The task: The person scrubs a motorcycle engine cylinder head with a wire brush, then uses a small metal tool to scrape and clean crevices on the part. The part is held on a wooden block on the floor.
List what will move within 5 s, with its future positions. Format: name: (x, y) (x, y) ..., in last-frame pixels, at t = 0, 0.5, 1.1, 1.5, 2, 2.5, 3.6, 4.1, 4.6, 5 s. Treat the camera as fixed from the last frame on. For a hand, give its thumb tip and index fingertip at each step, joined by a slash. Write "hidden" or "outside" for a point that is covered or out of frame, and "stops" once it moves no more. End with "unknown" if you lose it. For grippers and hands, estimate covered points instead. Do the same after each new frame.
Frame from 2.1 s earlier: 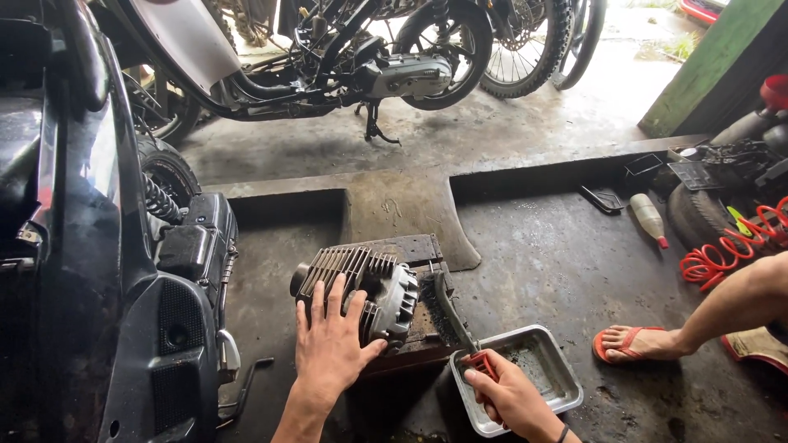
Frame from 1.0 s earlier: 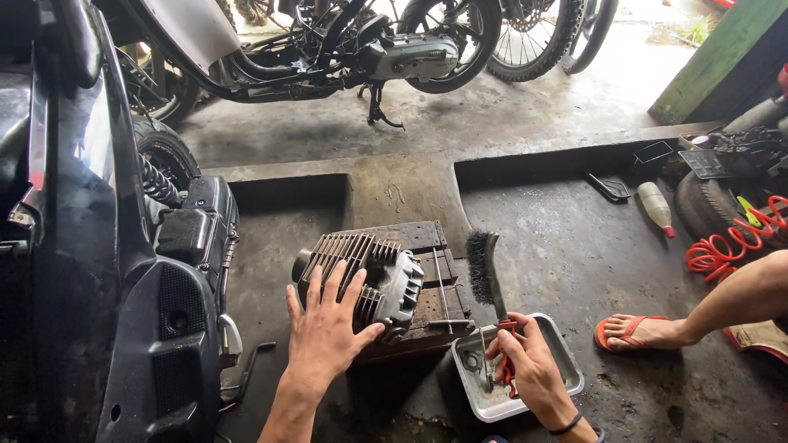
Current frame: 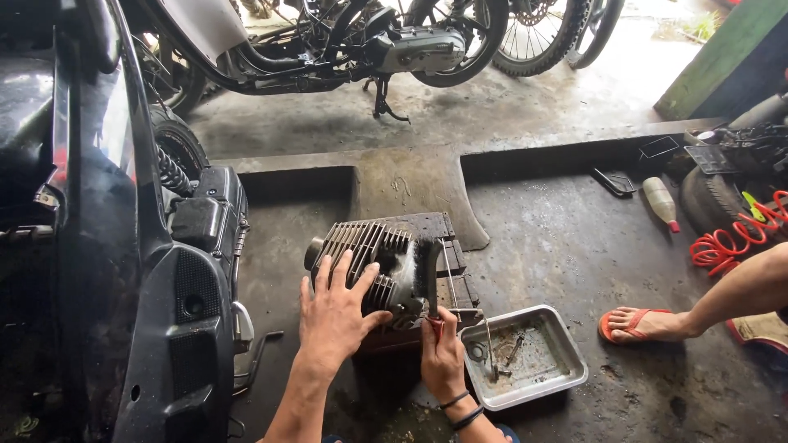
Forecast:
right hand: (427, 324)/(433, 312) (425, 323)/(431, 312) (428, 326)/(434, 312) (425, 329)/(430, 314) (425, 325)/(430, 308) (426, 340)/(432, 322) (423, 328)/(428, 313) (425, 326)/(428, 313) (428, 338)/(433, 324) (428, 326)/(430, 321)

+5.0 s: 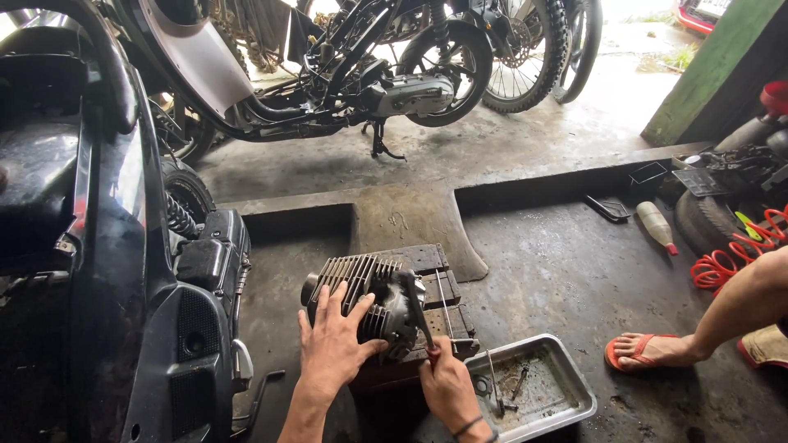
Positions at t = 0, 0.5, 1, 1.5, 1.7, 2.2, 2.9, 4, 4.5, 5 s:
wire brush with red handle: (422, 325) (431, 329) (424, 325) (476, 304) (467, 301) (437, 274) (432, 265) (434, 263) stops
thin metal T-handle tool: (445, 314) (445, 314) (445, 314) (445, 314) (445, 314) (445, 314) (445, 314) (445, 314) (466, 328) (466, 330)
right hand: (425, 358)/(427, 353) (429, 367)/(434, 354) (423, 361)/(425, 347) (471, 337)/(475, 322) (478, 326)/(482, 308) (454, 305)/(451, 285) (453, 283)/(444, 279) (469, 295)/(457, 288) (445, 327)/(445, 323) (439, 324)/(441, 322)

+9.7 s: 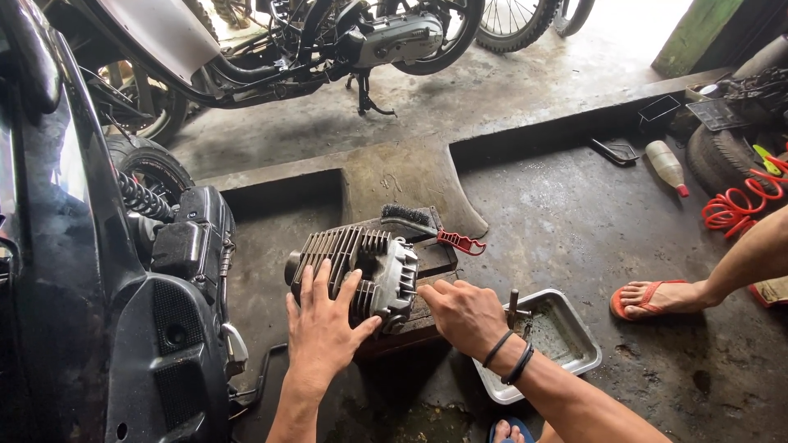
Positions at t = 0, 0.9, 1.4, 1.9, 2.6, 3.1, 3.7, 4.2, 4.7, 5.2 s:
right hand: (438, 297)/(431, 301) (423, 300)/(426, 300) (424, 301)/(423, 302) (422, 301)/(421, 301) (430, 295)/(429, 297) (434, 295)/(431, 298) (425, 303)/(432, 304) (435, 302)/(430, 295) (432, 311)/(432, 305) (432, 310)/(427, 304)

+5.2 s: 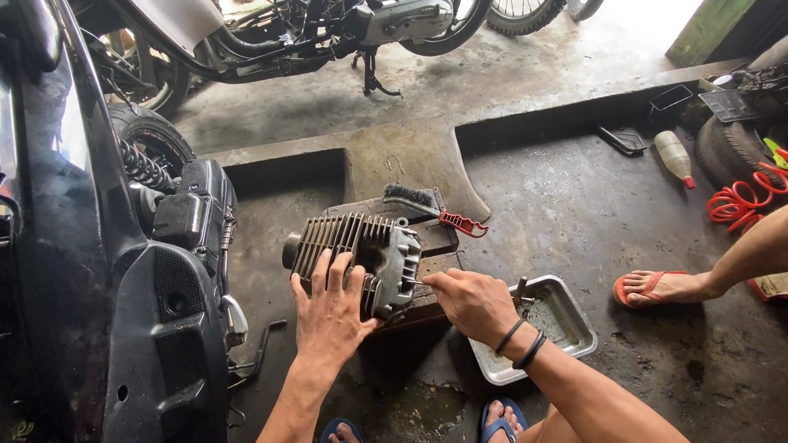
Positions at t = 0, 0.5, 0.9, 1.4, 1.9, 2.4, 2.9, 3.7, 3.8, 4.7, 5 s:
right hand: (432, 289)/(427, 283) (432, 292)/(430, 286) (429, 292)/(429, 289) (428, 292)/(434, 293) (430, 292)/(439, 293) (426, 295)/(426, 298) (429, 295)/(425, 295) (426, 299)/(425, 297) (433, 295)/(428, 292) (428, 298)/(430, 297) (426, 300)/(426, 299)

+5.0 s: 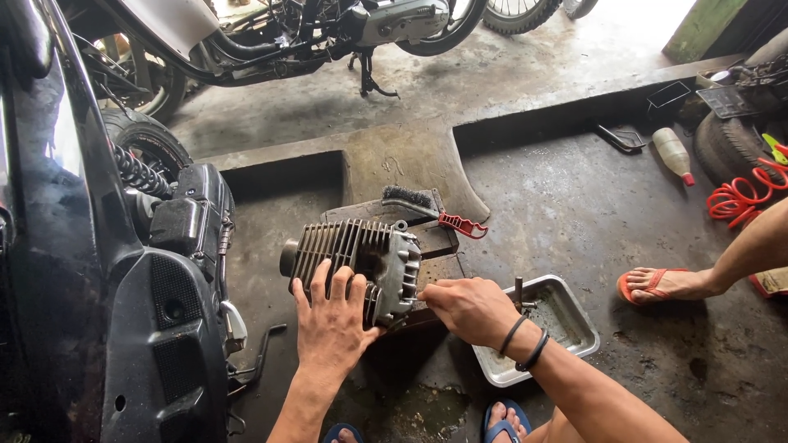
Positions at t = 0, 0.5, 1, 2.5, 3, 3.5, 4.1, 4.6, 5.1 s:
right hand: (426, 303)/(426, 302) (429, 299)/(428, 298) (441, 295)/(431, 291) (437, 302)/(421, 292) (440, 299)/(421, 290) (439, 298)/(424, 291) (434, 305)/(421, 296) stops

